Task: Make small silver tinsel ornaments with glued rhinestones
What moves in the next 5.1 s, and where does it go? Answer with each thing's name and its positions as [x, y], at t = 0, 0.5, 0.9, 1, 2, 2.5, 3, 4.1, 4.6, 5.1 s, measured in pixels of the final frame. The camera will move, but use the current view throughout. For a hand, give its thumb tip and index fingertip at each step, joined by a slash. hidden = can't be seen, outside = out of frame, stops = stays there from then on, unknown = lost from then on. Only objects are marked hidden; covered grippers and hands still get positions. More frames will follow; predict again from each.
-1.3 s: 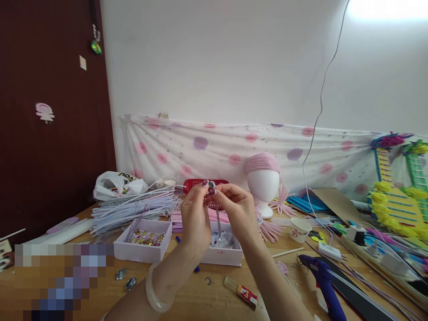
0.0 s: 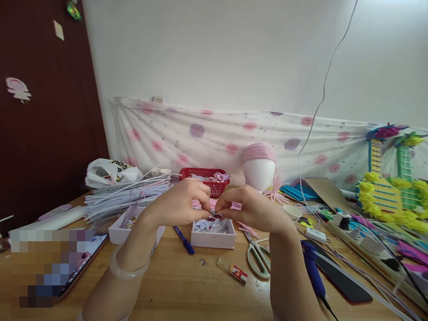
silver tinsel rhinestone ornament: [213, 214] [211, 181] [206, 182] [204, 179] [207, 171] [203, 172] [218, 182] [210, 191] [207, 172] [215, 200]
left hand: [211, 212]/[209, 222] [211, 183]/[206, 189] [206, 183]/[204, 190] [203, 181]/[203, 188] [207, 167]/[201, 171] [204, 170]/[199, 175] [219, 187]/[218, 184] [213, 190]/[203, 195] [208, 167]/[202, 174] [216, 203]/[216, 201]
right hand: [218, 212]/[213, 218] [221, 176]/[218, 181] [245, 163]/[239, 166] [240, 165]/[236, 163] [211, 176]/[210, 174] [204, 177]/[202, 180] [221, 185]/[221, 189] [217, 191]/[213, 196] [206, 177]/[205, 183] [219, 201]/[221, 210]

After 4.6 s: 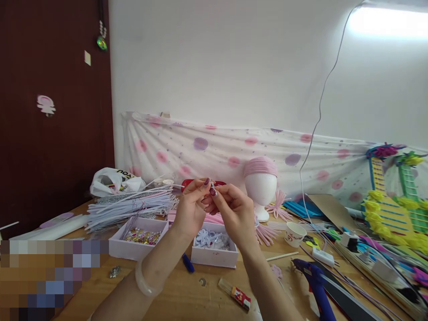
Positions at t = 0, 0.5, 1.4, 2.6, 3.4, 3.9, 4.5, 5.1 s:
silver tinsel rhinestone ornament: [211, 185] [218, 214] [216, 195] [217, 188] [215, 229] [214, 220] [215, 187] [218, 198]
left hand: [213, 181]/[206, 187] [219, 217]/[219, 215] [218, 195]/[210, 200] [218, 184]/[220, 186] [213, 231]/[218, 239] [214, 219]/[212, 228] [217, 184]/[210, 188] [222, 200]/[218, 198]
right hand: [211, 191]/[209, 196] [223, 215]/[224, 224] [218, 202]/[215, 204] [221, 194]/[216, 193] [224, 231]/[225, 245] [223, 219]/[213, 228] [215, 192]/[206, 191] [223, 201]/[213, 207]

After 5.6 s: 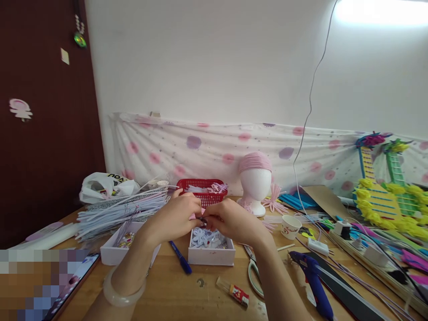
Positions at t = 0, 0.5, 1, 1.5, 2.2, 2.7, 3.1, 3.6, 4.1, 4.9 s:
silver tinsel rhinestone ornament: [203, 220] [207, 204] [202, 191] [202, 188] [211, 200] [212, 223] [214, 225] [215, 225] [214, 213] [207, 193]
left hand: [198, 219]/[196, 228] [204, 203]/[204, 210] [204, 190]/[200, 193] [204, 184]/[199, 186] [215, 201]/[211, 201] [211, 223]/[201, 229] [210, 225]/[200, 231] [210, 227]/[202, 233] [219, 213]/[202, 224] [210, 187]/[204, 191]
right hand: [208, 219]/[206, 232] [212, 209]/[207, 220] [204, 195]/[197, 196] [202, 193]/[193, 195] [213, 204]/[211, 219] [215, 225]/[214, 238] [216, 223]/[214, 230] [220, 223]/[214, 227] [220, 210]/[217, 218] [209, 198]/[207, 197]

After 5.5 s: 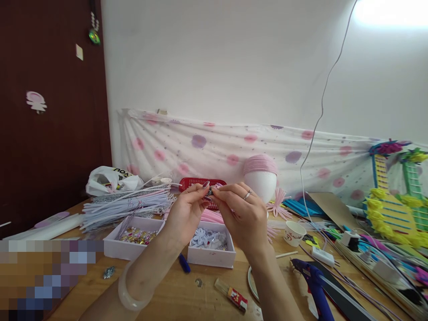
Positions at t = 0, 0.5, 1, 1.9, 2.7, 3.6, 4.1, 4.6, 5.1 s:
silver tinsel rhinestone ornament: [210, 190] [212, 189] [222, 200] [220, 283] [222, 287] [211, 280] [211, 289] [198, 289] [201, 304]
blue hot glue gun: [312, 276] [312, 276] [312, 276] [312, 276] [312, 276] [312, 276] [297, 288] [277, 305] outside
left hand: [210, 187]/[202, 188] [213, 185]/[206, 187] [228, 197]/[215, 208] [227, 283]/[224, 290] [226, 286]/[223, 292] [216, 281]/[213, 286] [216, 287]/[213, 294] [203, 289]/[202, 295] [202, 303]/[200, 309]
right hand: [215, 193]/[210, 197] [216, 192]/[210, 189] [232, 197]/[218, 197] [229, 277]/[219, 275] [235, 286]/[225, 281] [318, 291]/[341, 308] unknown

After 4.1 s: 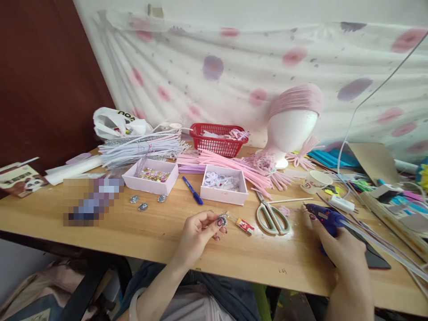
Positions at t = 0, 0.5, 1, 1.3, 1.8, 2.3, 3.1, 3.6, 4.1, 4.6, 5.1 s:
silver tinsel rhinestone ornament: [222, 220] [210, 219] [212, 229] [213, 230] [214, 231] [212, 229] [212, 227] [211, 227] [213, 233] stops
blue hot glue gun: [311, 230] [288, 241] [259, 253] [258, 253] [258, 253] [257, 252] [338, 228] [323, 224] stops
left hand: [228, 220]/[224, 223] [215, 220]/[213, 222] [214, 229]/[212, 231] [215, 230]/[214, 233] [214, 230]/[215, 233] [214, 231]/[212, 232] [212, 228]/[210, 233] [213, 228]/[210, 232] [214, 235]/[211, 237] stops

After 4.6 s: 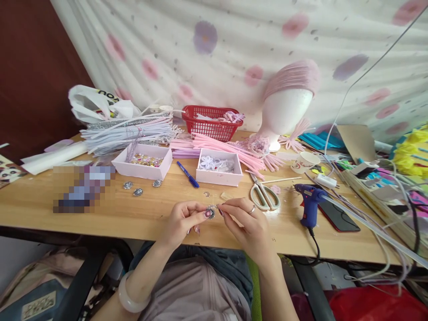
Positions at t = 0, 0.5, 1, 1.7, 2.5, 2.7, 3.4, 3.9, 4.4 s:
silver tinsel rhinestone ornament: [211, 212] [211, 212] [209, 207] [210, 204] [213, 202] [211, 201] [214, 202] [217, 202] [213, 206]
left hand: [212, 214]/[210, 217] [213, 214]/[211, 215] [210, 207]/[209, 209] [211, 203]/[208, 207] [215, 204]/[213, 213] [213, 201]/[208, 216] [215, 203]/[217, 205] [218, 204]/[217, 199] [217, 209]/[215, 209]

